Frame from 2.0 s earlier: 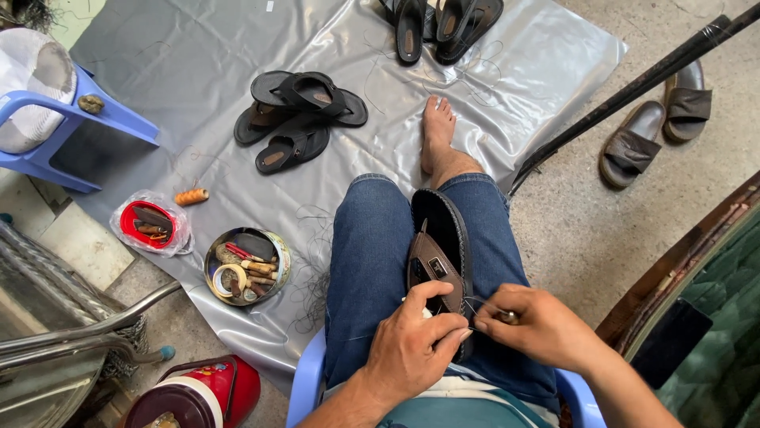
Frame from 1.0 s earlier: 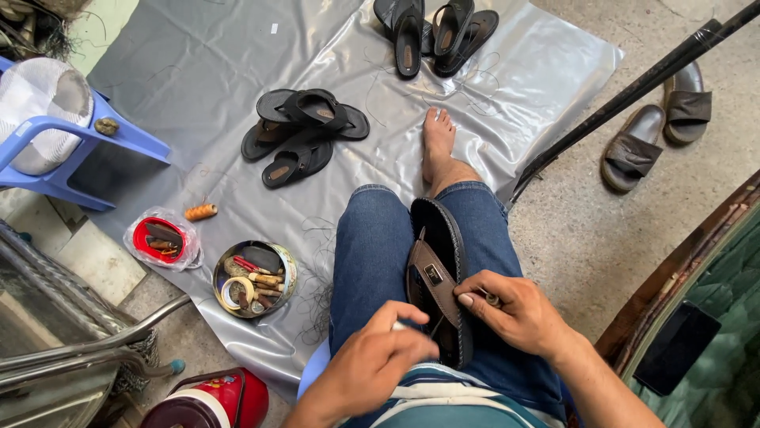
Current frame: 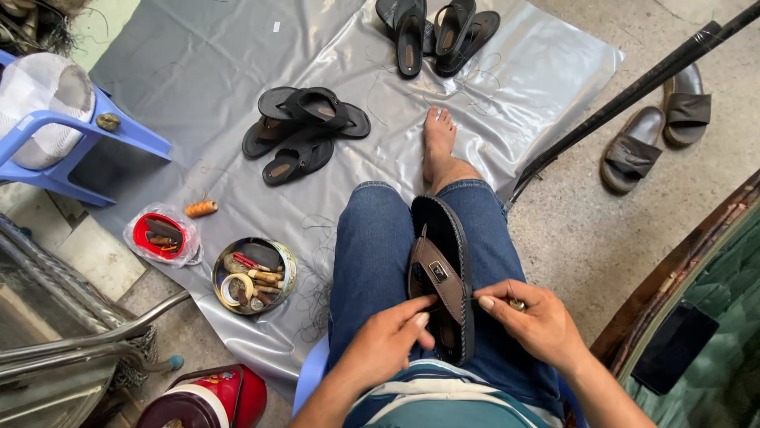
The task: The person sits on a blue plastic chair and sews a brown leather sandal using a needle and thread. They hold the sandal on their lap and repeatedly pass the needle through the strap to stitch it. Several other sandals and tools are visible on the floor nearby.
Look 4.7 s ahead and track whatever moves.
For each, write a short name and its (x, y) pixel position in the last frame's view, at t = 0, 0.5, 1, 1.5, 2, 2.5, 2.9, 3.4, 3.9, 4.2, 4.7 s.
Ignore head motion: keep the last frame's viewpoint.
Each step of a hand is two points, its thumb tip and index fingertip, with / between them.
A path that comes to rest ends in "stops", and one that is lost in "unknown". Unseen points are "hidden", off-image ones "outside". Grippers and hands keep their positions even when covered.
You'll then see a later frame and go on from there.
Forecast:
brown leather thong sandal with metal badge: (442, 278) (441, 275) (442, 272) (442, 272) (444, 264) (443, 262) (444, 265) (446, 266) (444, 264) (444, 265) (441, 272)
wooden-handled stitching awl: (514, 304) (496, 299) (475, 293) (477, 294) (489, 293) (488, 291) (489, 293) (488, 292) (487, 292) (487, 292) (478, 296)
thin sewing thread: (471, 297) (481, 314) (480, 313) hidden hidden hidden hidden hidden hidden hidden hidden
left hand: (421, 317)/(437, 303) (374, 303)/(377, 282) (444, 314)/(434, 274) (464, 315)/(453, 274) (481, 303)/(464, 281) (480, 304)/(464, 280) (480, 307)/(466, 282) (480, 306)/(465, 285) (478, 307)/(464, 280) (479, 306)/(464, 282) (444, 312)/(443, 295)
right hand: (483, 306)/(476, 302) (527, 303)/(503, 279) (496, 310)/(470, 292) (501, 308)/(476, 289) (495, 296)/(482, 285) (492, 295)/(480, 283) (497, 298)/(480, 287) (496, 302)/(484, 287) (491, 298)/(477, 287) (487, 296)/(478, 286) (483, 303)/(474, 293)

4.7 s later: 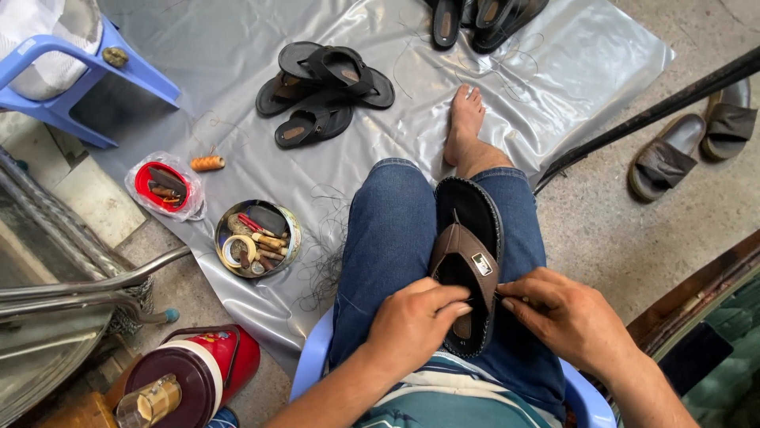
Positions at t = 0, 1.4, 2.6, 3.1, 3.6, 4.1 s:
wooden-handled stitching awl: (502, 296) (499, 298) (535, 313) (505, 309) outside (527, 317)
thin sewing thread: hidden hidden (502, 301) (487, 304) (514, 301) (492, 307)
left hand: (466, 309)/(467, 291) (462, 306)/(489, 274) (500, 306)/(502, 295) (485, 327)/(485, 320) (470, 325)/(472, 308) (448, 319)/(455, 326)
right hand: (507, 305)/(498, 293) (514, 311)/(492, 292) (511, 330)/(503, 278) (494, 315)/(507, 319) outside/(755, 244) (498, 318)/(496, 317)

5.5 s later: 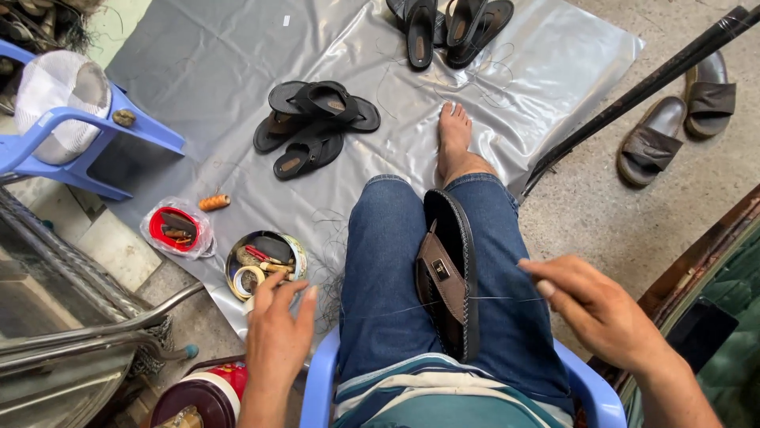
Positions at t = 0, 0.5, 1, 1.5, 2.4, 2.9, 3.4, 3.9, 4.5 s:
brown leather thong sandal with metal badge: (448, 276) (445, 272) (446, 272) (446, 271) (444, 274) (445, 268) (443, 258) (445, 258) (445, 270)
wooden-handled stitching awl: (534, 278) (475, 294) (475, 293) (474, 294) (473, 296) (487, 298) (501, 301) (517, 303) (745, 260)
thin sewing thread: (493, 298) hidden hidden hidden (445, 307) (469, 303) (495, 298) (476, 298) (492, 309)
left hand: (318, 295)/(313, 292) (444, 313)/(433, 283) (452, 311)/(452, 310) (462, 311)/(463, 311) (432, 308)/(440, 304) (443, 314)/(462, 286) (491, 324)/(477, 278) (468, 299)/(468, 291) (454, 330)/(460, 322)
right hand: (544, 291)/(518, 264) (498, 308)/(471, 291) (499, 308)/(468, 292) (494, 309)/(475, 291) (483, 304)/(471, 294) (494, 310)/(470, 290) (542, 303)/(506, 279) (493, 299)/(511, 315) outside

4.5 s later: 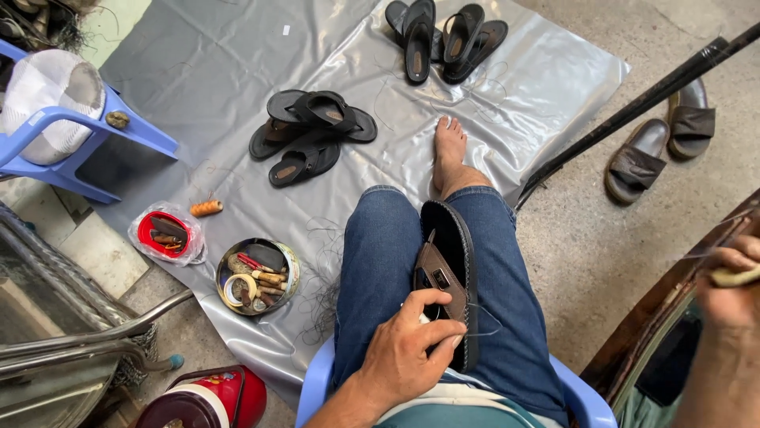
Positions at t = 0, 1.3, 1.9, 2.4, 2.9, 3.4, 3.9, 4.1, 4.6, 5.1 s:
wooden-handled stitching awl: (731, 277) (514, 312) (519, 327) (501, 314) (480, 303) (491, 303) (500, 299) (499, 298) (497, 300) (490, 303)
thin sewing thread: (489, 321) (472, 304) (474, 312) (490, 332) (495, 333) hidden hidden hidden hidden hidden
left hand: (454, 340)/(461, 333) (438, 325)/(439, 308) (421, 339)/(433, 320) (359, 315)/(372, 296) (443, 317)/(449, 288) (481, 321)/(478, 294) (491, 313)/(476, 289) (490, 312)/(475, 287) (485, 313)/(472, 286) (480, 318)/(465, 290)
right hand: outside/(751, 227) (483, 308)/(480, 305) (487, 326)/(482, 325) (525, 329)/(495, 306) (504, 316)/(474, 300) (513, 315)/(487, 299) (507, 304)/(494, 295) (504, 303)/(493, 293) (500, 303)/(490, 293) (489, 304)/(485, 300)

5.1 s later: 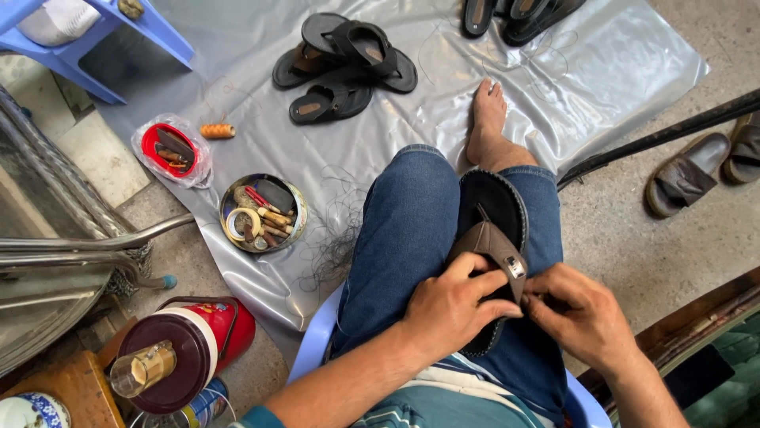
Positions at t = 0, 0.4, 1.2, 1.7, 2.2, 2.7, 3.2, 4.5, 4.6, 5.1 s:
brown leather thong sandal with metal badge: (490, 256) (486, 264) (486, 265) (486, 265) (495, 259) (495, 262) (495, 269) (483, 270) stops
wooden-handled stitching awl: (527, 297) (519, 294) (515, 296) (545, 289) (544, 309) (540, 302) outside (550, 306) (548, 307) (567, 301)
thin sewing thread: hidden (464, 315) (499, 304) (522, 297) (538, 310) (519, 298) (528, 297) (506, 296) (504, 298) (521, 298)
left hand: (516, 312)/(504, 279) (432, 336)/(440, 330) (473, 298)/(463, 281) (465, 305)/(509, 282) (531, 335)/(532, 296) (509, 327)/(511, 317) (488, 333)/(495, 326) (478, 315)/(483, 304) (478, 311)/(483, 308) (416, 305)/(428, 311)
right hand: (526, 298)/(522, 293) (528, 309)/(512, 288) (523, 311)/(508, 290) (574, 325)/(537, 285) (575, 339)/(542, 298) (525, 308)/(529, 307) outside (515, 302)/(510, 307) (512, 302)/(509, 308) (546, 305)/(532, 278)

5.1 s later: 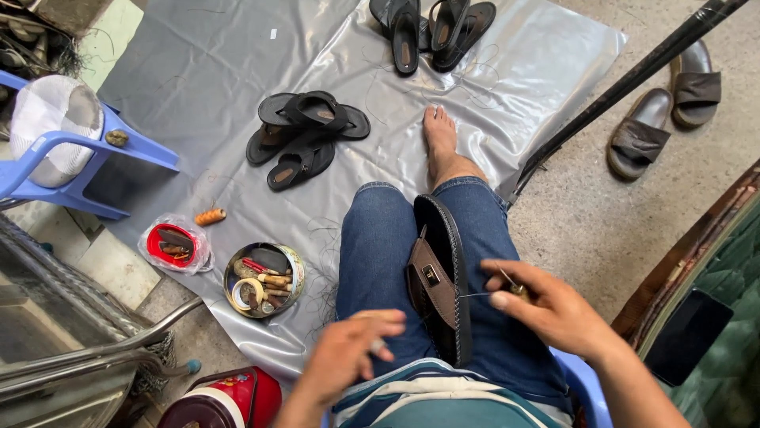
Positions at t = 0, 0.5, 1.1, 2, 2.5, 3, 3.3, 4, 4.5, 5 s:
brown leather thong sandal with metal badge: (439, 279) (438, 277) (438, 276) (438, 274) (439, 274) (438, 272) (436, 273) (436, 262) (436, 268) (437, 276)
wooden-handled stitching awl: (514, 287) (470, 293) (467, 292) (467, 292) (468, 289) (467, 292) (521, 264) (505, 290) (559, 274) (490, 289)
thin sewing thread: (474, 295) hidden hidden hidden (435, 309) (467, 296) (486, 287) (466, 294) (480, 310) (470, 292)
left hand: (382, 326)/(397, 329) (440, 320)/(422, 284) (450, 309)/(446, 314) (444, 315)/(445, 309) (422, 311)/(431, 305) (436, 313)/(447, 289) (426, 311)/(449, 283) (457, 298)/(456, 292) (454, 322)/(457, 315) (425, 316)/(428, 302)
right hand: (496, 296)/(482, 275) (492, 306)/(464, 291) (489, 303)/(462, 289) (477, 298)/(468, 293) (479, 297)/(466, 290) (480, 299)/(463, 288) (547, 282)/(508, 263) (476, 294)/(499, 302) (533, 278)/(530, 284) (488, 297)/(478, 281)

